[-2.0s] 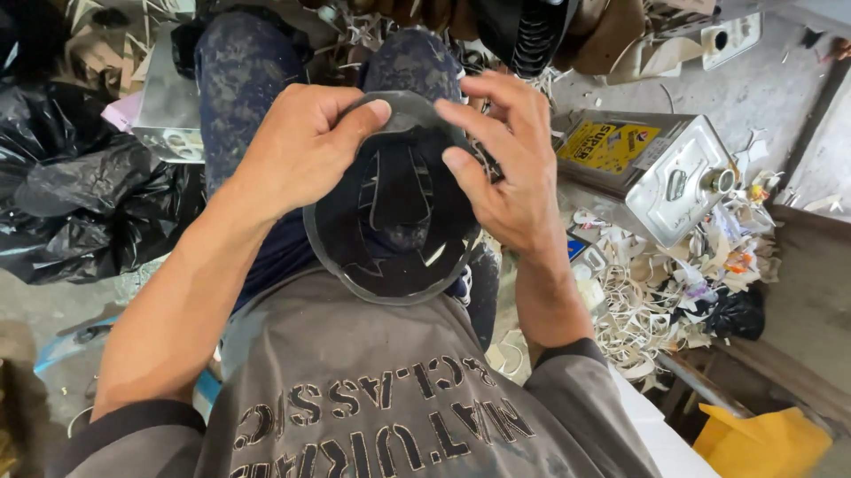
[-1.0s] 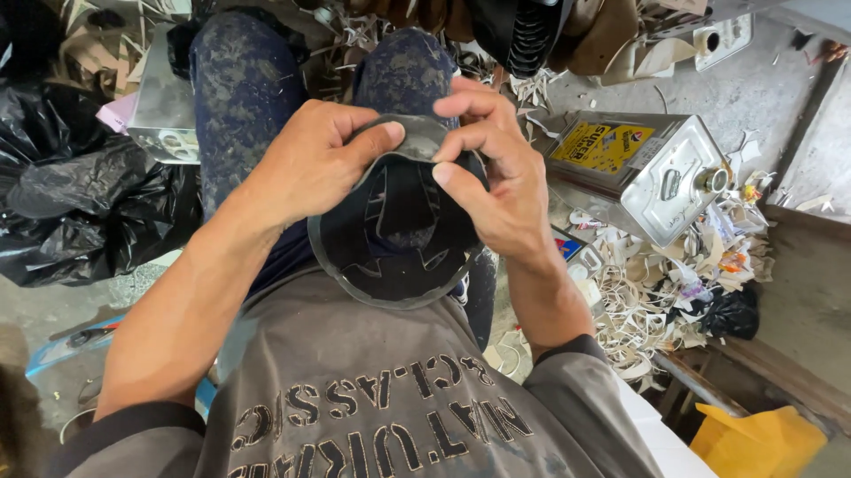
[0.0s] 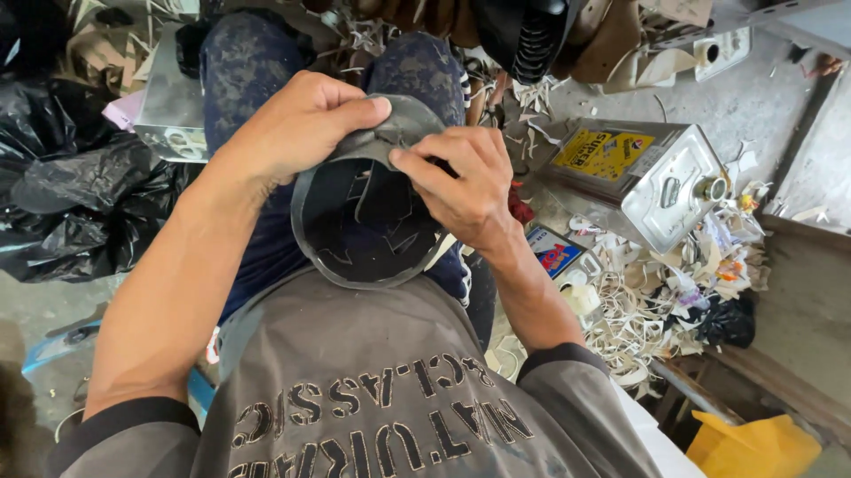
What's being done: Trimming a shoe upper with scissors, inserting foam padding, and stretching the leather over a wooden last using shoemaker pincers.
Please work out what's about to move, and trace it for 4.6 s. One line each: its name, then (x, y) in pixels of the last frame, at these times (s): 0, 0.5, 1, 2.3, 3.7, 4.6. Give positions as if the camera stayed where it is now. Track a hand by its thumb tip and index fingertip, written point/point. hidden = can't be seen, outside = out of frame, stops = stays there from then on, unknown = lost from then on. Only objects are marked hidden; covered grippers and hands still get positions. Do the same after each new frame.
black leather shoe upper: (372, 197) (376, 182) (364, 171) (414, 185) (409, 161) (419, 141)
cream U-shaped foam padding: (443, 246) (443, 246) (443, 246) (410, 103) (411, 104) (359, 85)
left hand: (388, 103)/(337, 138) (391, 132)/(379, 140) (342, 128)/(325, 147) (399, 139)/(381, 153) (358, 139)/(396, 114) (349, 118)/(341, 117)
right hand: (405, 150)/(398, 153) (404, 149)/(391, 149) (512, 187)/(518, 163) (445, 112)/(443, 99) (440, 108)/(452, 88) (524, 123)/(547, 89)

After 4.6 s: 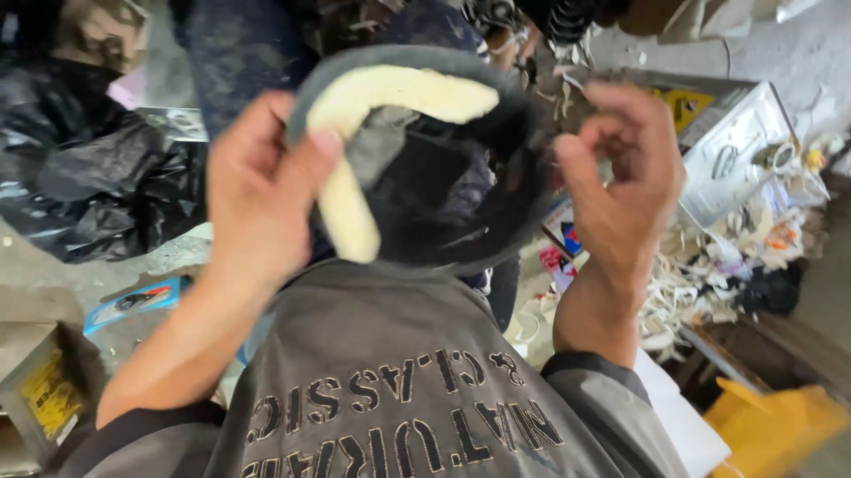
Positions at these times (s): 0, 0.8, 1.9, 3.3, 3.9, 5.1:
black leather shoe upper: (425, 159) (442, 190) (444, 192) (408, 179) (410, 150) (397, 148)
cream U-shaped foam padding: (356, 90) (373, 275) (371, 277) (306, 194) (313, 168) (300, 167)
left hand: (344, 140)/(336, 136) (357, 251)/(367, 251) (359, 236)/(360, 254) (285, 226)/(298, 176) (326, 207)/(336, 200) (321, 205)/(327, 198)
right hand: (549, 133)/(580, 96) (386, 255)/(403, 251) (402, 253)/(415, 244) (411, 190)/(397, 181) (342, 230)/(359, 202) (385, 192)/(387, 196)

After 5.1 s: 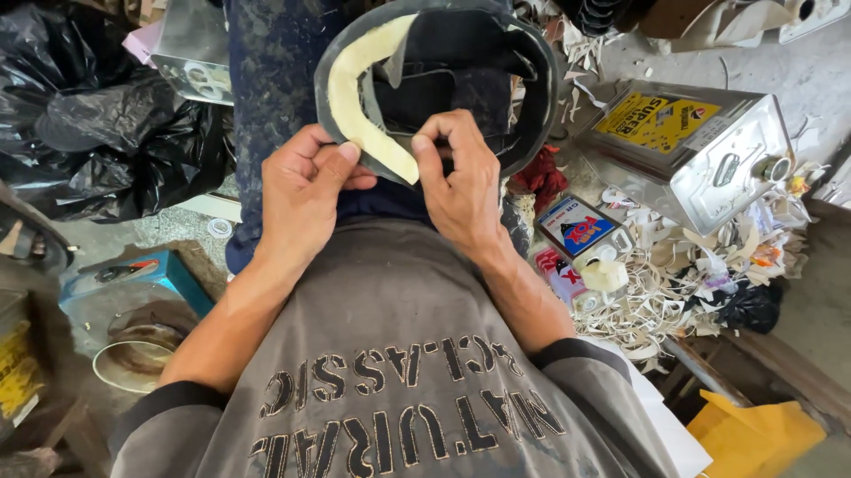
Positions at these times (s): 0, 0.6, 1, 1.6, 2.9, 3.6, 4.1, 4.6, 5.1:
black leather shoe upper: (436, 90) (448, 90) (439, 96) (426, 84) (421, 81) (441, 125) (444, 120) (452, 110) (451, 102)
cream U-shaped foam padding: (343, 90) (356, 87) (348, 99) (330, 69) (324, 59) (456, 28) (459, 25) (469, 20) (465, 6)
left hand: (351, 148)/(357, 141) (356, 153)/(367, 148) (371, 154)/(366, 160) (366, 144)/(359, 130) (358, 147)/(360, 143) (426, 107)/(421, 14) (437, 80)/(423, 56) (440, 53)/(432, 50) (440, 33)/(424, 40)
right hand: (421, 133)/(422, 139) (401, 144)/(406, 136) (411, 131)/(408, 135) (401, 155)/(399, 152) (412, 155)/(406, 147) (470, 117)/(516, 73) (481, 77)/(498, 68) (476, 53)/(500, 47) (492, 16)/(500, 25)

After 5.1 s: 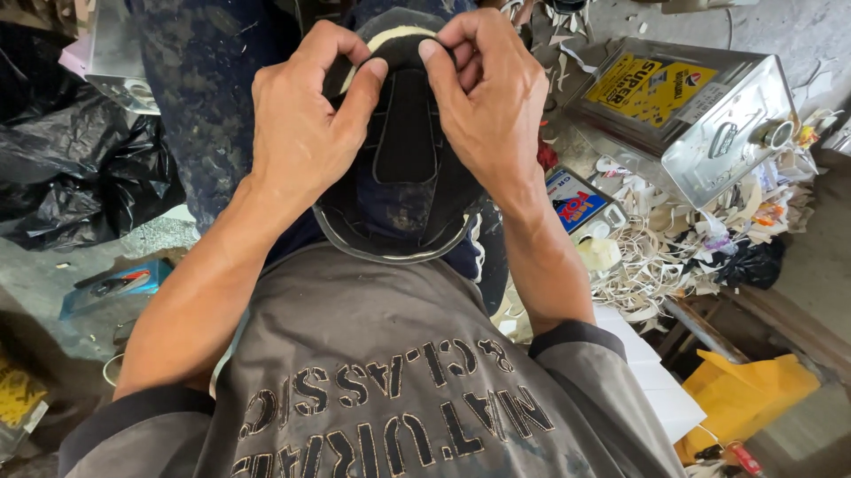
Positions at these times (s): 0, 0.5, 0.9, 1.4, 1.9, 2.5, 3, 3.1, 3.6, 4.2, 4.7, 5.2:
black leather shoe upper: (399, 139) (406, 147) (383, 205) (380, 273) (388, 245) (379, 261) (388, 231) (387, 224) (369, 193) (366, 188) (252, 133) (198, 131)
cream U-shaped foam padding: (402, 33) (395, 48) (382, 107) (375, 206) (389, 153) (382, 180) (396, 136) (394, 127) (356, 88) hidden hidden hidden
left hand: (378, 65)/(362, 72) (385, 88)/(353, 1) (361, 148)/(348, 169) (358, 228)/(348, 248) (359, 251)/(364, 213) (358, 231)/(357, 211) (312, 215)/(346, 199) (340, 209)/(320, 223) (290, 173)/(305, 184) (275, 194)/(274, 161) (277, 201)/(273, 177) (200, 203)/(200, 161)
right hand: (433, 42)/(443, 53) (436, 34)/(446, 30) (444, 185)/(468, 129) (424, 225)/(438, 188) (424, 163)/(415, 159) (414, 194)/(415, 194) (433, 130)/(426, 155) (427, 129)/(420, 154) (429, 167)/(430, 146) (449, 153)/(443, 163) (401, 216)/(376, 169) (349, 201)/(378, 107)

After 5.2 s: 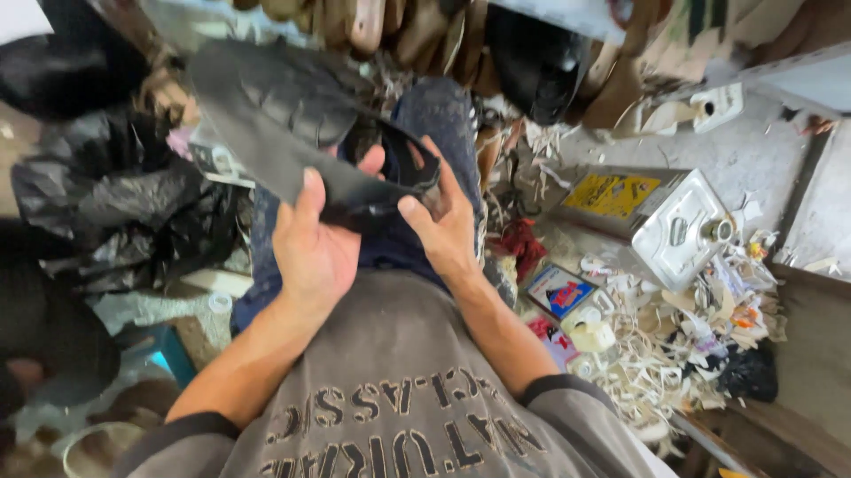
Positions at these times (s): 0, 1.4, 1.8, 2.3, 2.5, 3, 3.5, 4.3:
black leather shoe upper: (316, 133) (181, 159) (96, 121) (349, 109) (387, 124) (347, 139) (344, 140) (332, 137)
wooden shoe last: hidden outside (389, 134) (438, 134) (438, 134) (399, 134) (391, 133) (370, 136)
left hand: (309, 173)/(318, 146) (169, 195)/(181, 159) (66, 188)/(70, 127) (351, 173)/(360, 155) (292, 148)/(301, 121) (256, 153)/(245, 157) (252, 142)/(243, 158) (250, 137)/(249, 146)
right hand: (398, 201)/(424, 141) outside (461, 142)/(479, 100) (475, 203)/(510, 111) (481, 190)/(508, 120) (442, 169)/(446, 107) (440, 165)/(436, 118) (433, 163)/(425, 118)

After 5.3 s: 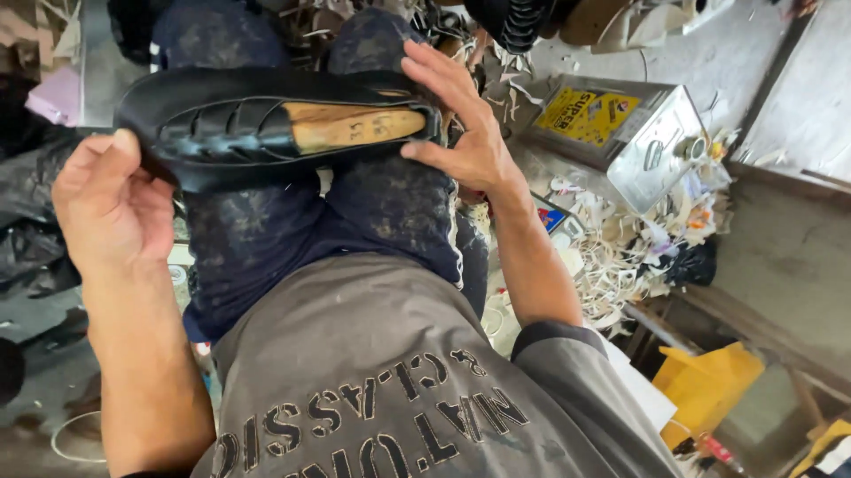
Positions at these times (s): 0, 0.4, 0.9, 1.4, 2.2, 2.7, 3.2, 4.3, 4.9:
black leather shoe upper: (266, 129) (269, 127) (263, 128) (255, 126) (258, 132) (262, 129) (260, 132) (433, 274) (461, 265)
wooden shoe last: (332, 127) (333, 127) (327, 125) (319, 124) (322, 134) (312, 143) (309, 147) (416, 381) (445, 350)
left hand: (130, 133)/(126, 156) (127, 134)/(120, 158) (131, 143)/(122, 167) (127, 140)/(123, 152) (133, 134)/(124, 157) (132, 134)/(132, 163) (135, 131)/(137, 159) (423, 310)/(379, 186) (453, 304)/(484, 237)
right hand: (403, 151)/(405, 68) (398, 150)/(405, 89) (402, 146)/(395, 93) (394, 147)/(393, 95) (427, 123)/(408, 86) (400, 139)/(398, 90) (397, 143)/(400, 93) (405, 325)/(404, 249) (436, 292)/(417, 257)

